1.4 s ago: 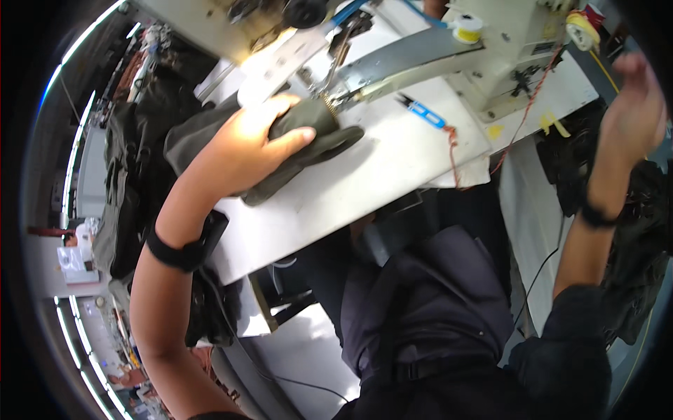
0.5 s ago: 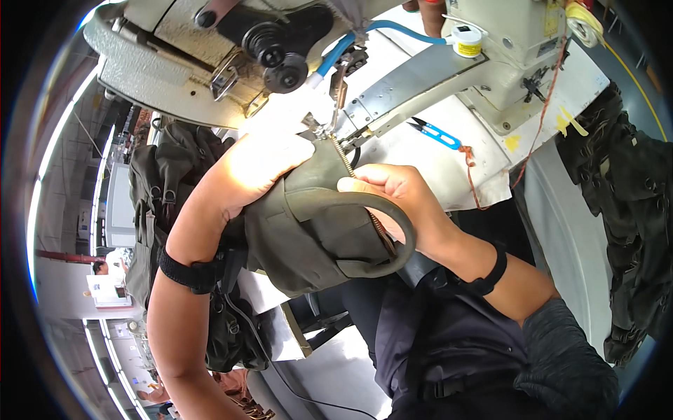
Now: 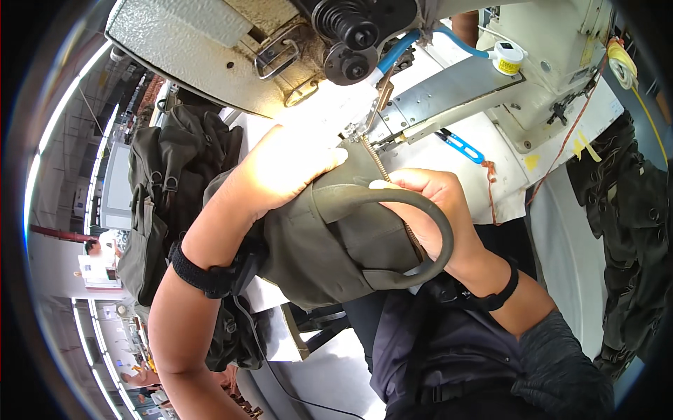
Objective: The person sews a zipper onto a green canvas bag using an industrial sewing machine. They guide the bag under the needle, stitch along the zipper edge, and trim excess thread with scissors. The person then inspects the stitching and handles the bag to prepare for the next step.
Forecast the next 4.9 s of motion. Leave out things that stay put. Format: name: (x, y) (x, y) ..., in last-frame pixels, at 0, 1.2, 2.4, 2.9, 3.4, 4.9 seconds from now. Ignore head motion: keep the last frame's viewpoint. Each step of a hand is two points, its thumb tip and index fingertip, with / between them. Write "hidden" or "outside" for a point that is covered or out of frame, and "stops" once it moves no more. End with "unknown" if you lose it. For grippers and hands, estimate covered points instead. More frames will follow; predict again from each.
green canvas bag with zipper: (328, 231) (344, 215) (340, 220) (340, 220) (333, 224) (324, 237)
left hand: (337, 155)/(351, 119) (349, 133)/(349, 130) (338, 133)/(345, 116) (334, 126)/(339, 103) (346, 133)/(344, 104) (323, 171)/(317, 157)
right hand: (375, 194)/(368, 195) (384, 164)/(384, 157) unknown

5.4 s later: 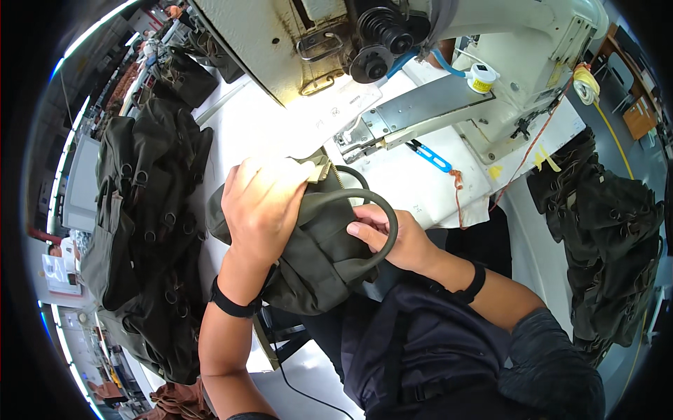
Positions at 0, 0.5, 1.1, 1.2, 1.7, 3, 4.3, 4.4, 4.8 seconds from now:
green canvas bag with zipper: (303, 236) (304, 234) (274, 246) (274, 247) (256, 229) (285, 254) (286, 243) (272, 242) (265, 234)
left hand: (298, 183)/(306, 169) (307, 178)/(309, 161) (306, 173)/(296, 170) (301, 179)/(290, 172) (335, 231)/(309, 225) (294, 195)/(273, 197) (295, 199)/(282, 203) (304, 203)/(293, 204) (326, 221)/(322, 227)
right hand: (352, 230)/(348, 220) (350, 226)/(352, 225) (311, 242)/(326, 259) (309, 248)/(324, 265) (322, 268)/(312, 267) (344, 148)/(328, 161) (333, 181)/(332, 188) (332, 175)/(321, 184) (343, 166)/(329, 173)

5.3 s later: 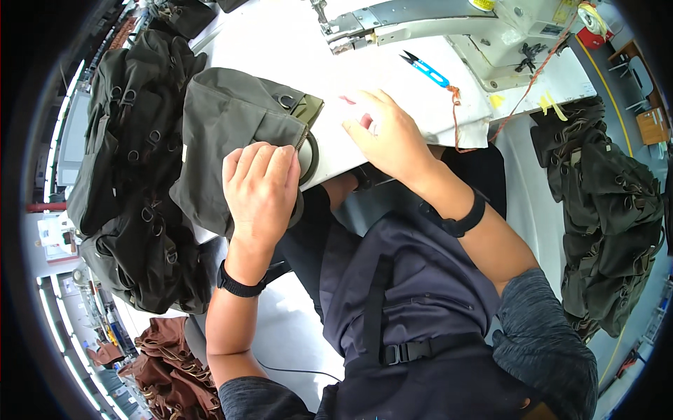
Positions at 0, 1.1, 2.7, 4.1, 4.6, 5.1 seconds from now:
dark sewing thread: hidden hidden hidden hidden (302, 16) (292, 27)
left hand: (291, 155)/(290, 153) (299, 180)/(296, 174) (304, 176)/(300, 172) (280, 70)/(267, 57) (293, 15)/(284, 8) (295, 15)/(290, 11)
right hand: (348, 114)/(344, 105) (304, 143)/(307, 154) (326, 163)/(327, 152) (375, 153)/(382, 145) (372, 137)/(377, 97) (381, 134)/(381, 105)

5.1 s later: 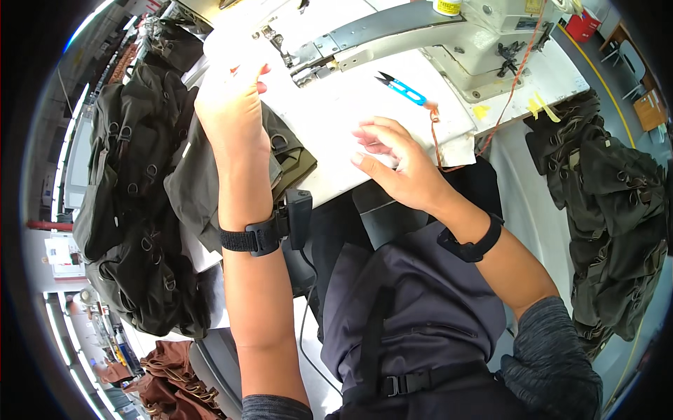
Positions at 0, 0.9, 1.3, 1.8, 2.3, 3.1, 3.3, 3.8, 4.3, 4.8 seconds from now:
blue thread snips: (403, 89) (403, 89) (403, 89) (403, 89) (403, 89) (399, 84) (405, 114) (402, 142) (401, 127) (437, 108)
dark sewing thread: (258, 65) (274, 71) (291, 91) (346, 147) (356, 148) (317, 135) (316, 125) (363, 136) (358, 133) (359, 121)
left hand: (258, 53)/(254, 48) (235, 76)/(239, 63) (290, 104)/(290, 104) (364, 262)/(364, 256) (377, 230)/(383, 213) (319, 156)/(314, 148) (317, 143)/(315, 137) (356, 145)/(355, 133) (339, 155)/(336, 133) (317, 145)/(322, 130)
right hand: (357, 161)/(357, 132) (369, 167)/(360, 154) (367, 149)/(358, 129) (354, 187)/(336, 178) (415, 220)/(408, 210) (409, 92)/(403, 77) (410, 112)/(404, 109) (380, 135)/(373, 160) (373, 122)/(368, 145) (409, 105)/(400, 122)

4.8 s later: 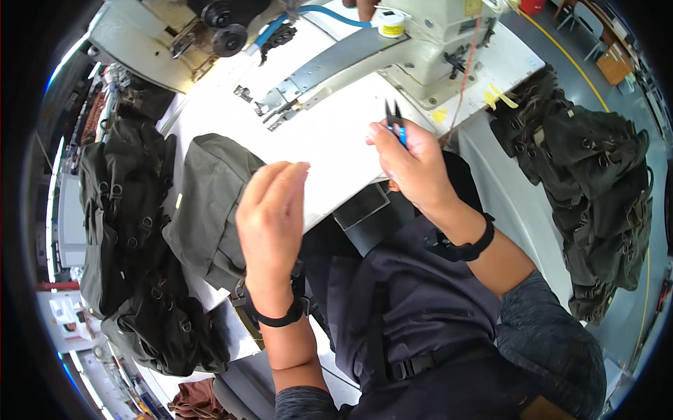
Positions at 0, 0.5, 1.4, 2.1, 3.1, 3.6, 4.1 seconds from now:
blue thread snips: (397, 127) (400, 117) (394, 201) (439, 163) (347, 196) (354, 193) (349, 161)
dark sewing thread: (331, 152) (348, 174) (359, 203) (344, 174) (332, 174) (313, 171) (296, 170)
left hand: (299, 180)/(300, 166) (368, 217)/(374, 204) (352, 220)/(353, 208) (296, 190)/(292, 184) (329, 185)/(325, 177) (305, 178)/(302, 176) (292, 178)/(285, 172)
right hand: (373, 130)/(367, 145) (372, 109)/(357, 116) (369, 207)/(362, 217) (418, 155)/(407, 162) (348, 166)/(332, 182) (349, 164)/(335, 176) (318, 166)/(313, 149)

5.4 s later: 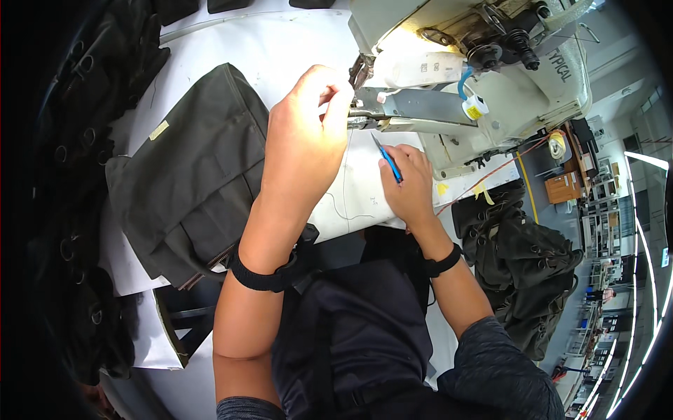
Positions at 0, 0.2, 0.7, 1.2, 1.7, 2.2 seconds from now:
dark sewing thread: (348, 142) (347, 143) (348, 143) (349, 144) (348, 143) (355, 116)
right hand: (383, 164)/(385, 150) (384, 164)/(386, 150) (385, 165)/(387, 150) (384, 165)/(387, 150) (394, 148)/(398, 131) (369, 108)/(370, 98)

